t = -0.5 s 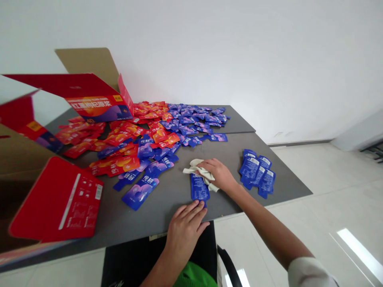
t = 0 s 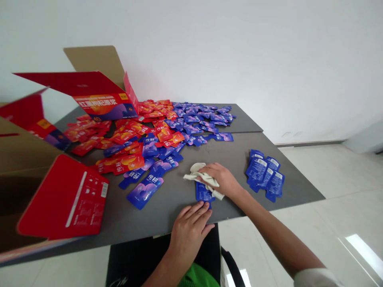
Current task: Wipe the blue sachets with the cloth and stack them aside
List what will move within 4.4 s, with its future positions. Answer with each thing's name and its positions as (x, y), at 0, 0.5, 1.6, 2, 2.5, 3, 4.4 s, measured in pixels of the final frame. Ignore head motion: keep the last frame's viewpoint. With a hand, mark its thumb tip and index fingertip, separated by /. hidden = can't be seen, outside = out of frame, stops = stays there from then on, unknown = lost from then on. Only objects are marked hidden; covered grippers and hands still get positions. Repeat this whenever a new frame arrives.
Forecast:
off-white cloth: (203, 178) (206, 194) (208, 205) (212, 171) (206, 173) (240, 198) (263, 236)
blue sachet: (203, 191) (203, 187) (203, 184) (205, 187) (203, 188) (205, 187) (256, 172)
left hand: (213, 221)/(213, 212) (212, 221)/(213, 212) (212, 220)/(212, 211) (212, 220)/(213, 212) (212, 220)/(213, 212) (206, 189)/(195, 172) (264, 174)/(263, 171)
right hand: (201, 179)/(196, 174) (205, 196)/(199, 189) (208, 207)/(203, 198) (210, 170)/(207, 164) (204, 174)/(202, 169) (242, 189)/(239, 185) (254, 235)/(240, 228)

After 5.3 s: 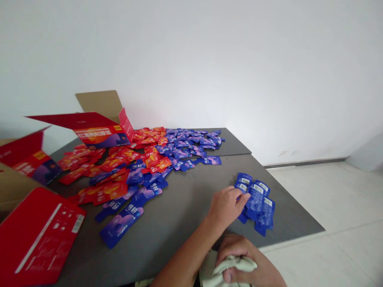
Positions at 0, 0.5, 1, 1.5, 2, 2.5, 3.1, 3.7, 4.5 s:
off-white cloth: (224, 270) (222, 263) (223, 262) (224, 268) (230, 273) (225, 246) (177, 204) (172, 204) (168, 241)
blue sachet: hidden (188, 164) (192, 161) (198, 156) (175, 228) (172, 224) (171, 225) (171, 225) (171, 219)
left hand: (247, 193)/(241, 201) (192, 170)/(189, 166) (197, 165)/(195, 160) (190, 147)/(192, 152) (176, 204)/(175, 208) (181, 265)/(182, 244) (172, 271)/(177, 259) (172, 270)/(175, 259) (171, 267)/(173, 257)
right hand: (223, 282)/(216, 272) (228, 280)/(224, 263) (227, 274)/(221, 262) (227, 272)/(221, 267) (229, 270)/(225, 271) (221, 227)/(218, 222) (175, 207)/(172, 200) (169, 207)/(168, 200) (170, 239)/(162, 233)

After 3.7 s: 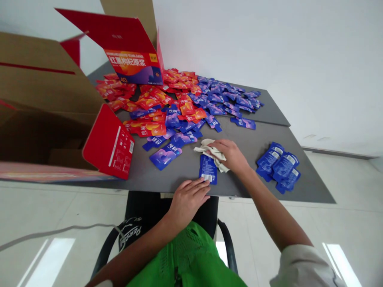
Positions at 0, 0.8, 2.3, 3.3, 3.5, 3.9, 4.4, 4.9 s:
off-white cloth: (212, 152) (211, 177) (222, 151) (215, 153) (220, 162) (212, 159) (250, 183) (247, 187)
left hand: (208, 195)/(211, 190) (208, 194)/(211, 188) (210, 192)/(211, 189) (209, 192)/(211, 190) (209, 192)/(211, 190) (208, 192)/(210, 190) (210, 156)/(206, 145) (208, 158)/(204, 148)
right hand: (210, 154)/(207, 148) (213, 177)/(206, 171) (221, 151)/(217, 143) (213, 154)/(211, 149) (218, 162)/(214, 152) (207, 158)/(205, 152) (253, 175)/(251, 171) (248, 182)/(246, 176)

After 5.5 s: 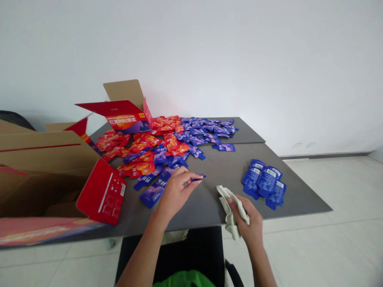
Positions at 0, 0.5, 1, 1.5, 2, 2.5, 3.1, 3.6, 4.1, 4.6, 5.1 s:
off-white cloth: (232, 210) (232, 206) (198, 196) (194, 204) (194, 208) (194, 211) (194, 208) (195, 210) (196, 200) (195, 181) (196, 178)
blue sachet: (195, 179) (195, 199) (193, 202) (192, 198) stops
left hand: (198, 180)/(201, 180) (198, 237)/(203, 219) (198, 227)/(204, 219) (197, 227)/(203, 220) (197, 226)/(202, 221) stops
right hand: (230, 202)/(229, 197) (231, 196)/(230, 193) (196, 197)/(190, 191) (194, 206)/(187, 200) (195, 212)/(188, 205) (196, 213)/(188, 208) (195, 211)/(187, 204) (196, 212)/(189, 207) (196, 202)/(188, 196) (194, 181)/(189, 174) (193, 179)/(191, 175)

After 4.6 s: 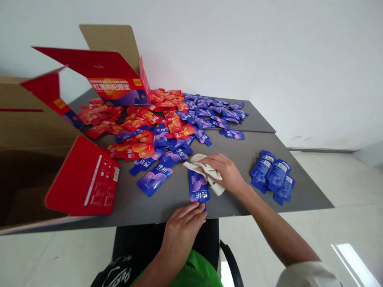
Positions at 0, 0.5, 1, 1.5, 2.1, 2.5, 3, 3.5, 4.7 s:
off-white cloth: (205, 171) (203, 166) (240, 196) (241, 197) (243, 198) (242, 197) (235, 186) (219, 169) (220, 169)
blue sachet: (199, 187) (199, 185) (201, 188) (195, 182) (210, 188) (207, 185) (205, 188) stops
left hand: (203, 216)/(208, 213) (203, 217)/(209, 213) (204, 180)/(195, 162) (203, 177)/(202, 166) (196, 200)/(216, 198) (219, 210)/(222, 200) (202, 220)/(207, 210) (201, 217)/(204, 209) (200, 215)/(204, 210)
right hand: (203, 171)/(197, 163) (200, 168)/(197, 162) (243, 186)/(240, 182) (243, 190)/(239, 183) (245, 189)/(241, 184) (244, 188)/(241, 183) (236, 182)/(233, 175) (220, 170)/(214, 161) (221, 168)/(216, 158)

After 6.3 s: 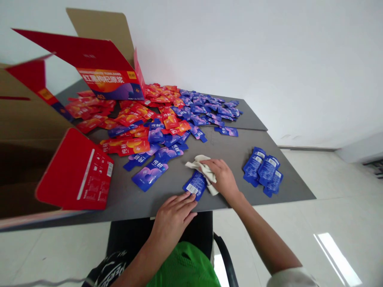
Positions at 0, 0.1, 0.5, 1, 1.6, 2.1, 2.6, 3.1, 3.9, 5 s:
off-white cloth: (203, 170) (214, 163) (188, 191) (231, 175) (230, 202) (241, 228) (250, 228) (245, 227) (244, 213) (248, 229)
blue sachet: (196, 184) (199, 182) (198, 182) (202, 182) (203, 178) (253, 161) (260, 170) (257, 174) stops
blue sachet: (227, 131) (227, 131) (227, 131) (227, 131) (227, 131) (227, 131) (227, 131) (227, 131) (231, 131) (234, 160)
left hand: (195, 209)/(199, 204) (195, 209)/(198, 204) (195, 209)/(198, 206) (198, 192)/(199, 185) (203, 182)/(197, 183) (250, 154)/(245, 164) (257, 167)/(248, 172) (256, 170)/(245, 163) (232, 137)/(230, 131) (232, 157)/(230, 156)
right hand: (206, 173)/(199, 163) (216, 164)/(210, 155) (191, 192)/(181, 183) (233, 171)/(233, 163) (229, 196)/(226, 189) (242, 235)/(230, 219) (251, 235)/(235, 222) (247, 232)/(234, 221) (250, 228)/(236, 217) (256, 236)/(243, 223)

